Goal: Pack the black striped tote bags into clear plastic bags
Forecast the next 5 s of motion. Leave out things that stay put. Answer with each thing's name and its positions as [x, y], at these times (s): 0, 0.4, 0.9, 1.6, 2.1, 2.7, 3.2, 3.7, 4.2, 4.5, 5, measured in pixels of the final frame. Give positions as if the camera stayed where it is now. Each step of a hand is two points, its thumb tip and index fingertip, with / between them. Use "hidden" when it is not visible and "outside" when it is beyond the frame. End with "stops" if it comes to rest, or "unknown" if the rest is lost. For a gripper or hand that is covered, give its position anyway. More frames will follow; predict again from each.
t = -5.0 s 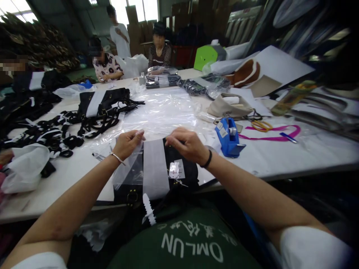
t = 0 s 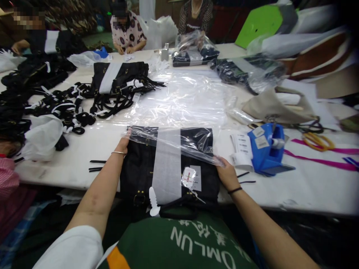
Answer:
black striped tote bag: [168, 167] [169, 164] [169, 163] [170, 166] [169, 163] [169, 168] [171, 150] [168, 172] [172, 149] [170, 137] [171, 148]
clear plastic bag: [171, 134] [172, 133] [172, 134] [170, 136] [168, 150] [167, 171] [171, 142] [173, 156] [176, 149] [164, 148] [164, 156]
right hand: [213, 159]/[213, 157] [215, 159]/[214, 157] [214, 159]/[213, 158] [214, 161]/[213, 156] [222, 176]/[218, 169] [235, 231]/[224, 231] [226, 189]/[222, 184] [164, 224]/[153, 214] [153, 173]/[146, 161] [151, 155]/[148, 145] [223, 201]/[225, 185]

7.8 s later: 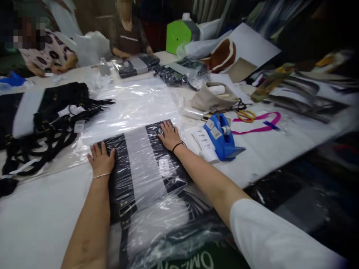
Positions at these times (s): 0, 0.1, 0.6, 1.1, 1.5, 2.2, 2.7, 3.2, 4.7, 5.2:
white barcode sticker: hidden hidden hidden [204, 184] outside [198, 254] [211, 257] [192, 227] [112, 154] [112, 155]
white sticker backing paper: hidden hidden hidden [205, 187] outside [273, 233] hidden hidden hidden hidden
left hand: [113, 151]/[102, 145] [113, 151]/[103, 145] [114, 151]/[107, 146] [168, 219]/[167, 204] outside/[213, 262] [197, 252]/[195, 243] [207, 261]/[207, 261] [189, 251]/[200, 267] [116, 166]/[113, 158] [115, 165]/[112, 156]
right hand: [160, 136]/[162, 126] [159, 136]/[162, 126] [196, 146]/[185, 135] [207, 187]/[208, 185] [216, 266]/[215, 260] [274, 225]/[268, 224] [249, 235]/[234, 214] [201, 231]/[198, 223] [116, 151]/[118, 152] [118, 154]/[118, 145]

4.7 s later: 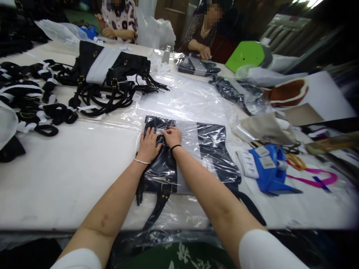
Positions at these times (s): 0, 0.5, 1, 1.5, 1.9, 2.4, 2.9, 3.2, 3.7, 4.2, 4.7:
black striped tote bag: [188, 155] [188, 155] [188, 155] [188, 155] [191, 160] [342, 97] [213, 173] [195, 155] [193, 146] [193, 146] [192, 151]
clear plastic bag: [188, 179] [188, 179] [188, 179] [188, 179] [191, 191] outside [205, 187] [190, 174] [196, 171] [193, 171] [200, 185]
left hand: [161, 143]/[159, 135] [160, 142]/[158, 133] [153, 141]/[155, 132] [137, 148]/[132, 138] [166, 163]/[160, 161] outside [259, 223]/[256, 204] [133, 179]/[127, 176] [145, 213]/[140, 190] [134, 203]/[129, 189] [112, 255]/[109, 224]
right hand: [163, 130]/[163, 133] [165, 134]/[166, 127] [154, 139]/[157, 130] [192, 176]/[192, 162] [191, 196]/[193, 168] unknown

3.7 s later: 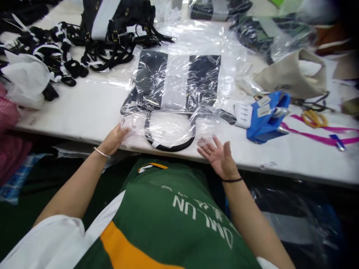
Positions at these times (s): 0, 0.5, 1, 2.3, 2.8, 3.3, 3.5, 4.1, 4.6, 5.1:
black striped tote bag: [176, 83] [176, 83] [176, 91] [178, 92] [179, 92] [180, 92] [179, 93] [177, 88] stops
clear plastic bag: [174, 102] [174, 107] [174, 111] [166, 111] [159, 103] [167, 108] [170, 111] [173, 116] [184, 117] [176, 108]
left hand: [130, 124]/[132, 120] [128, 129]/[127, 123] [110, 142]/[108, 129] [113, 139]/[116, 128] [125, 148]/[130, 138] [127, 150]/[130, 140] [127, 150]/[127, 138] [115, 154]/[120, 142] [203, 167]/[213, 165] [224, 123]/[232, 113]
right hand: [223, 137]/[212, 135] [210, 157]/[204, 157] [172, 147]/[167, 140] [127, 115]/[127, 111] unknown

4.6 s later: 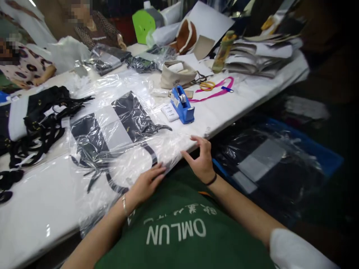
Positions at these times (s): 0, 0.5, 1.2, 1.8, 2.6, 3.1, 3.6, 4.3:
clear plastic bag: [122, 152] [119, 145] [131, 144] [133, 147] [123, 154] [122, 154] [117, 155] [118, 154]
left hand: [162, 176]/[167, 168] [160, 130]/[160, 120] unknown
right hand: [182, 151]/[191, 135] [193, 142]/[187, 131] [188, 139]/[181, 136] [190, 151]/[188, 145] [198, 155]/[191, 148] [190, 152]/[191, 153] [156, 146]/[161, 153] [102, 180]/[106, 158]

